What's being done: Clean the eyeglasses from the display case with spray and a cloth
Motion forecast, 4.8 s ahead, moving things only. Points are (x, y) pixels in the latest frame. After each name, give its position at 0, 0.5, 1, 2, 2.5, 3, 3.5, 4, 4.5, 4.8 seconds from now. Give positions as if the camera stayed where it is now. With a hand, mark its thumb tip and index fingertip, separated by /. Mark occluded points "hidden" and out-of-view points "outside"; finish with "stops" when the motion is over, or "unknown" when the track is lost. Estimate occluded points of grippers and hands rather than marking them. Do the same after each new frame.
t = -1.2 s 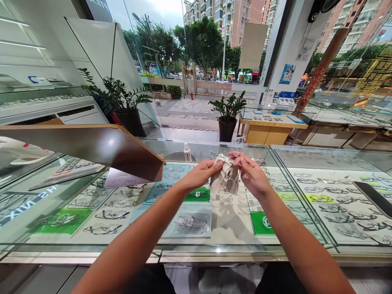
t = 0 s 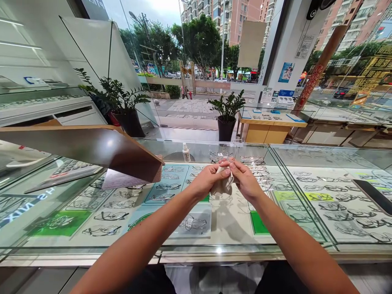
thin metal-framed eyeglasses: (229, 170) (231, 170) (230, 170) (232, 171) (233, 170) (232, 171) (240, 153) (223, 166) (225, 165) (224, 144)
beige cleaning cloth: (222, 178) (224, 173) (224, 175) (226, 176) (226, 174) (225, 173) (205, 160) (202, 156) (198, 151) (195, 147)
left hand: (232, 172)/(234, 170) (235, 179)/(233, 173) (231, 168)/(235, 169) (229, 167)/(233, 170) (235, 175)/(235, 170) (226, 161)/(229, 162) (214, 155)/(208, 167) (224, 173)/(216, 146) (226, 173)/(218, 152) (225, 151)/(208, 133)
right hand: (230, 164)/(221, 165) (233, 160)/(229, 167) (233, 163)/(227, 165) (237, 158)/(230, 160) (235, 159)/(228, 161) (235, 160)/(230, 162) (248, 151)/(243, 154) (233, 166)/(233, 176) (239, 163)/(233, 166) (251, 149)/(245, 137)

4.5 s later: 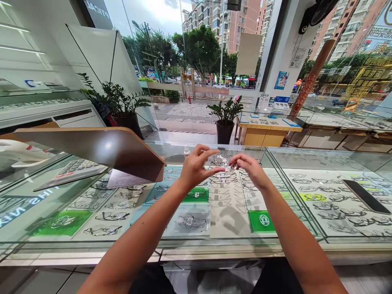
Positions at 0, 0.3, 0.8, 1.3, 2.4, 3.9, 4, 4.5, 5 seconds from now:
thin metal-framed eyeglasses: (224, 163) (223, 144) (227, 119) (228, 116) (231, 116) (226, 118) stops
beige cleaning cloth: (200, 150) (197, 146) (186, 123) (190, 122) (190, 122) (190, 125) (190, 125) (190, 125) (185, 121)
left hand: (224, 170)/(217, 151) (224, 150)/(209, 134) (224, 128)/(202, 105) (218, 127)/(208, 106) (219, 126)/(209, 108) (220, 128)/(210, 108) (220, 128)/(210, 108) (220, 128)/(211, 108) (213, 127)/(205, 107)
right hand: (236, 160)/(231, 164) (246, 148)/(241, 138) (240, 132)/(247, 105) (240, 127)/(248, 110) (243, 126)/(248, 108) (240, 128)/(243, 111) stops

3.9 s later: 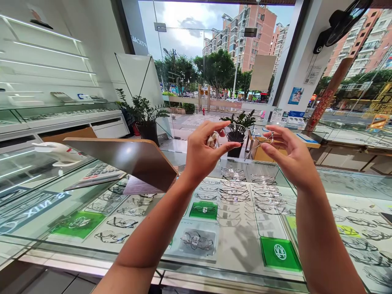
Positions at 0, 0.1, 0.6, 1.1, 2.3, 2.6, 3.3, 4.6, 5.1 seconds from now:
thin metal-framed eyeglasses: (248, 136) (248, 135) (248, 135) (249, 133) (251, 135) (250, 136) (248, 129) (244, 129) (243, 129)
left hand: (243, 146)/(233, 126) (243, 146)/(233, 126) (243, 146)/(233, 125) (235, 144)/(227, 124) (241, 145)/(232, 128) (243, 146)/(232, 129) (235, 138)/(225, 115) (235, 138)/(221, 117) (235, 139)/(221, 118)
right hand: (262, 146)/(265, 128) (262, 146)/(265, 128) (262, 146)/(266, 128) (262, 145)/(268, 126) (266, 145)/(266, 127) (265, 145)/(264, 128) (264, 141)/(273, 114) (274, 134)/(268, 128) (275, 133)/(270, 130)

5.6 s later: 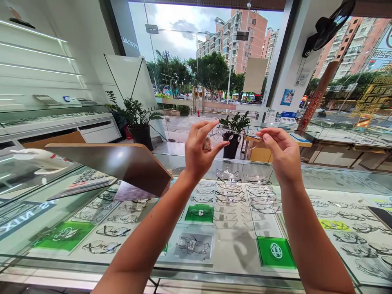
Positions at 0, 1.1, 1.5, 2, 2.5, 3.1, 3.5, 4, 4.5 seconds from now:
thin metal-framed eyeglasses: (238, 133) (236, 144) (237, 146) (241, 144) (231, 141) (233, 183) (238, 191) stops
beige cleaning cloth: (206, 145) (218, 152) (218, 151) (222, 153) (215, 148) (229, 186) (234, 196) hidden hidden
left hand: (229, 144)/(220, 123) (235, 151)/(235, 135) (236, 155)/(235, 137) (240, 149)/(237, 151) (237, 146)/(231, 150) (228, 192)/(229, 195) (229, 202)/(231, 204) stops
right hand: (263, 136)/(260, 134) (246, 148)/(244, 151) (244, 150)/(243, 153) (249, 143)/(246, 144) (237, 151)/(232, 148) (256, 140)/(264, 159) (260, 140)/(282, 164) (256, 143)/(278, 166) (252, 146)/(277, 169)

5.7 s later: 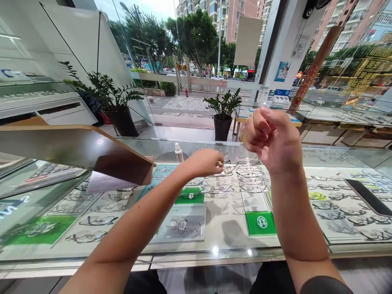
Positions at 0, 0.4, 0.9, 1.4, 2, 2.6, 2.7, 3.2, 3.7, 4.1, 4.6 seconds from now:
thin metal-framed eyeglasses: (225, 162) (217, 133) (220, 125) (220, 124) (222, 121) (224, 121) (224, 121) (225, 120) (223, 126) (224, 127) (216, 122)
beige cleaning cloth: (219, 164) (196, 136) (194, 135) (196, 133) (197, 132) (200, 134) (199, 134) (202, 134) (201, 135) (201, 137) (193, 128)
left hand: (220, 169)/(218, 171) (218, 134)/(210, 139) (219, 130)/(212, 137) (220, 130)/(213, 135) (224, 127)/(215, 134) (225, 129)/(218, 134) (223, 129)/(218, 134) (221, 130)/(219, 134) (216, 133)/(214, 138) (214, 138)/(212, 142) (219, 127)/(210, 132)
right hand: (262, 98)/(271, 132) (256, 107)/(262, 133) (229, 144)/(243, 128) (225, 136)/(243, 128) (226, 130)/(245, 129) (224, 133)/(244, 129) (225, 134)/(246, 129) (225, 132)/(245, 130) (241, 128)/(251, 128) (246, 125)/(256, 125) (222, 135)/(240, 133)

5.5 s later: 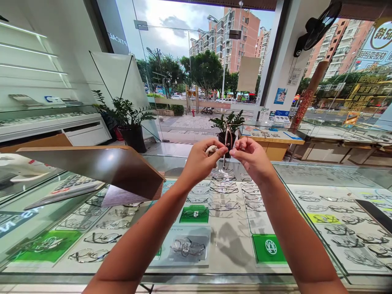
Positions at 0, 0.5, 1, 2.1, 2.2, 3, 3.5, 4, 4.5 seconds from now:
thin metal-framed eyeglasses: (230, 144) (234, 143) (234, 143) (227, 144) (226, 144) (227, 139) (225, 140) (233, 146) (245, 166)
beige cleaning cloth: (211, 150) (217, 153) (216, 153) (207, 147) (205, 147) (207, 147) (209, 150) (203, 171) (195, 199)
left hand: (232, 149)/(225, 154) (235, 151)/(229, 154) (233, 150)/(229, 152) (222, 141)/(219, 144) (220, 140)/(217, 142) (224, 143)/(221, 146) (227, 145)/(223, 148) (217, 157)/(217, 151) (204, 191)/(202, 189)
right hand: (230, 154)/(246, 150) (233, 154)/(247, 150) (234, 154)/(247, 149) (235, 149)/(248, 149) (235, 149)/(249, 149) (229, 148)/(232, 147) (220, 156)/(217, 146) (232, 153)/(227, 156) (245, 171)/(239, 172)

